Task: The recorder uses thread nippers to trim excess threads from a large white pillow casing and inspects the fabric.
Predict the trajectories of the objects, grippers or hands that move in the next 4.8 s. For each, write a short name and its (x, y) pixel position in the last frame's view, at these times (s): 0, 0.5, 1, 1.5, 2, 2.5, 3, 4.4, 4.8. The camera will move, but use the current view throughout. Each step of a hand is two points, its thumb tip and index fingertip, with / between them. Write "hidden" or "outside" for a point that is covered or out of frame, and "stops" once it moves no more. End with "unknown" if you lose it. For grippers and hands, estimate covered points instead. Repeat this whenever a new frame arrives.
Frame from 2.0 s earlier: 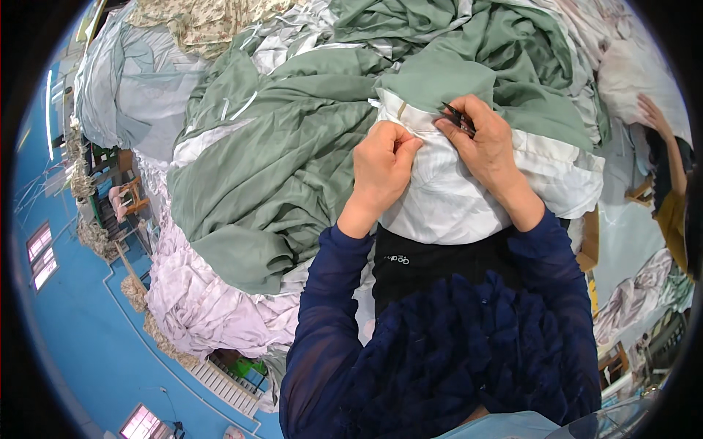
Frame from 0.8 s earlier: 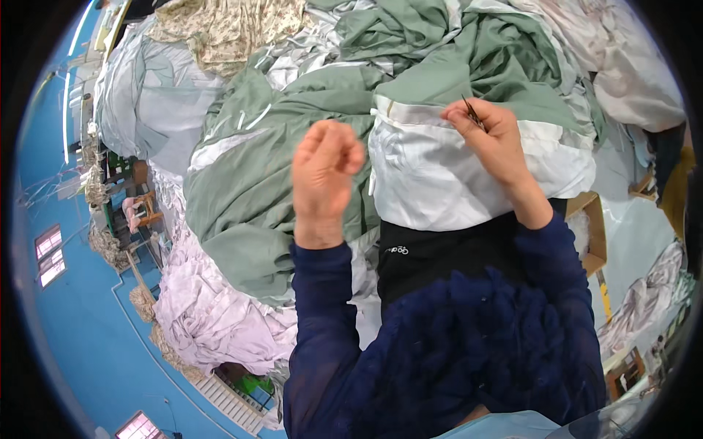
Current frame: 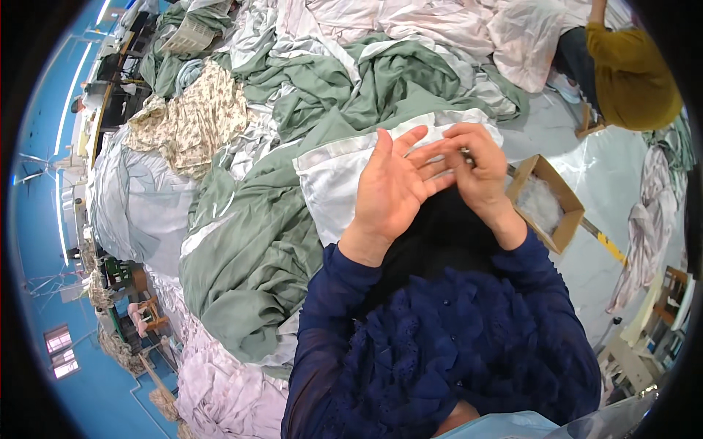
black thread nippers: (468, 157) (605, 205) (516, 174) (336, 144) (342, 145) (424, 115) (452, 120) (522, 107) (524, 107)
green and white fabric casing: (384, 126) (384, 126) (380, 150) (388, 151) (381, 158) (385, 158) (383, 158) (411, 151) (400, 147)
left hand: (375, 128)/(427, 130) (381, 184)/(397, 175) (313, 173)/(307, 167) (321, 170)/(317, 171) (264, 199)/(264, 199) (308, 172)/(305, 158) (289, 179)/(287, 180) unknown
right hand: (448, 148)/(450, 143) (599, 202)/(599, 204) (513, 148)/(508, 125) (333, 149)/(326, 142) (336, 152)/(330, 144) (421, 114)/(413, 103) (445, 129)/(439, 112) (509, 109)/(511, 112) (511, 109)/(511, 111)

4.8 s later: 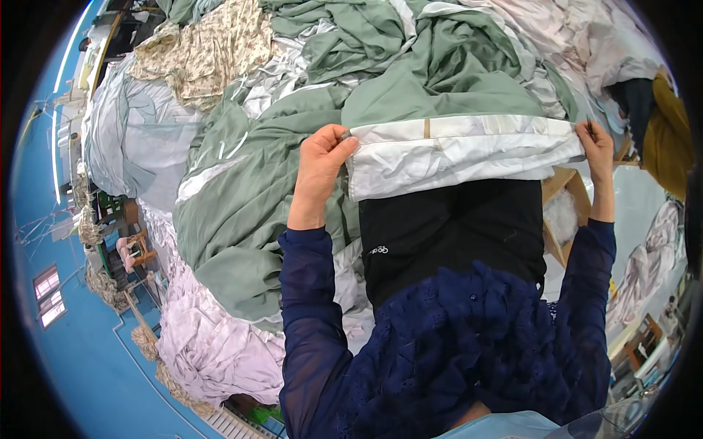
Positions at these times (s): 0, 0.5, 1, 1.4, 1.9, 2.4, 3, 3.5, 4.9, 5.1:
black thread nippers: (591, 132) (590, 132) (567, 138) (434, 138) (422, 140) (459, 132) (627, 191) (591, 174) (564, 173) (564, 177)
green and white fabric casing: (456, 123) (455, 122) (458, 122) (458, 115) (451, 114) (445, 118) (448, 120) (455, 120) (438, 138) (439, 145)
left hand: (356, 139)/(357, 137) (352, 141)/(352, 138) (417, 149)/(413, 129) (413, 153)/(407, 123) (409, 153)/(404, 120) (408, 155)/(402, 121) (406, 154)/(397, 120) (399, 152)/(387, 127) (337, 199)/(339, 202) (342, 207)/(343, 210)
right hand: (578, 127)/(577, 129) (577, 127)/(577, 129) (550, 120)/(552, 113) (428, 143)/(428, 134) (420, 145)/(421, 136) (442, 134)/(447, 134) (614, 188)/(611, 188) (577, 160)/(583, 146) (554, 164)/(560, 163) (555, 170)/(561, 169)

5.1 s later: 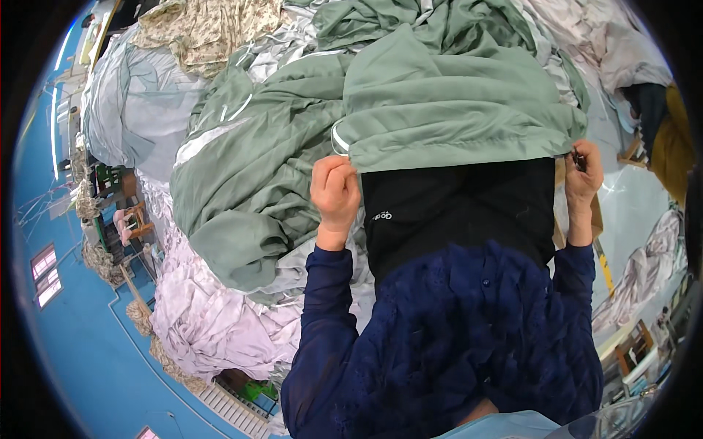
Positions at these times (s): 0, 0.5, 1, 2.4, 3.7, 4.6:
black thread nippers: (579, 160) (574, 168) (573, 169) (561, 204) (572, 210) (585, 173)
green and white fabric casing: (456, 110) (477, 113) (487, 112) (488, 112) (487, 113) (489, 104)
left hand: (349, 166)/(351, 168) (337, 177)/(344, 159) (358, 171)/(365, 148) (548, 178)/(545, 182) (549, 184)/(546, 187) (544, 191)/(539, 194)
right hand: (570, 153)/(576, 151) (569, 163)/(576, 149) (570, 167)/(572, 154) (554, 201)/(567, 189) (566, 204)/(573, 194) (573, 168)/(570, 169)

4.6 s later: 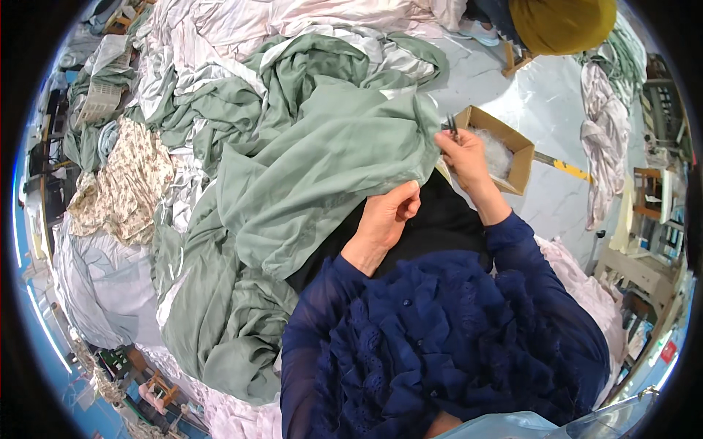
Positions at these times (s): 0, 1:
black thread nippers: (453, 128) (314, 250)
green and white fabric casing: (324, 154) (298, 180)
left hand: (414, 183)/(413, 188) (271, 271)/(269, 265)
right hand: (437, 135)/(437, 137) (319, 255)/(288, 234)

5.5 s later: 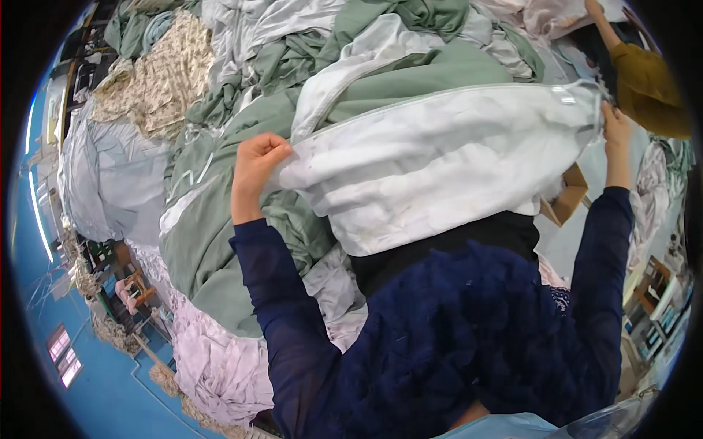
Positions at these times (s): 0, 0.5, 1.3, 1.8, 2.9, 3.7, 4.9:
black thread nippers: hidden (499, 97) (534, 88) hidden (565, 71) (401, 128) hidden
green and white fabric casing: (423, 159) (405, 159) (408, 157) (409, 158) (413, 145) (405, 110) (256, 44)
left hand: (287, 150)/(286, 150) (286, 166)/(284, 164) (290, 172)/(287, 169) (284, 187)/(282, 179) (282, 180)/(281, 171) (430, 241)/(429, 237) (96, 149)/(84, 134)
right hand: (601, 102)/(601, 103) (483, 98)/(486, 79) (519, 81)/(520, 87) (575, 133)/(578, 127) (553, 66)/(555, 73) (390, 136)/(388, 143) (539, 131)/(534, 123)

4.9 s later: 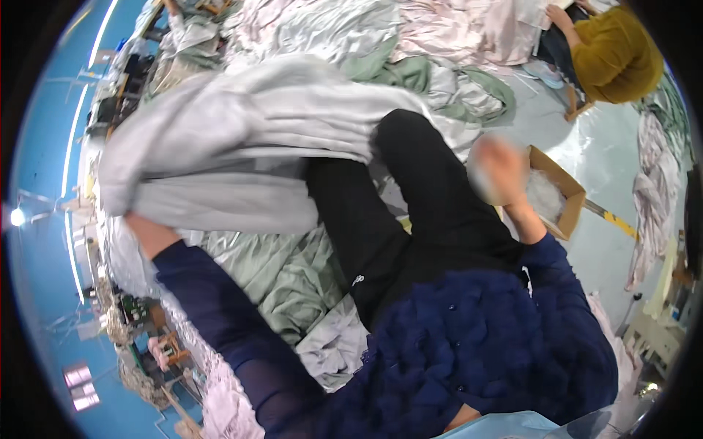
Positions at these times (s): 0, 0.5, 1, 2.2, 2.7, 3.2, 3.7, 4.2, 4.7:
black thread nippers: hidden (444, 101) (476, 95) (441, 127) (459, 137) (447, 137) (436, 137) (443, 213) hidden
green and white fabric casing: (253, 137) (191, 298) (286, 274) (238, 282) (261, 301) stops
white and green fabric casing with ties: (319, 31) (319, 31) (319, 31) (319, 31) (319, 31) (261, 56) (241, 86) (278, 147) (284, 156)
left hand: (141, 209)/(130, 197) outside (282, 292)/(282, 297) (173, 324)/(170, 324) (286, 202)/(266, 199) (320, 156)/(317, 159) (310, 196)/(313, 186) (423, 233)/(420, 229) (436, 261)/(431, 228)
right hand: (481, 150)/(476, 144) (431, 105)/(426, 97) (468, 101)/(462, 96) (429, 133)/(426, 127) (444, 138)/(441, 134) (435, 138)/(433, 133) (424, 134)/(417, 130) (421, 235)/(404, 186) (457, 225)/(456, 217)

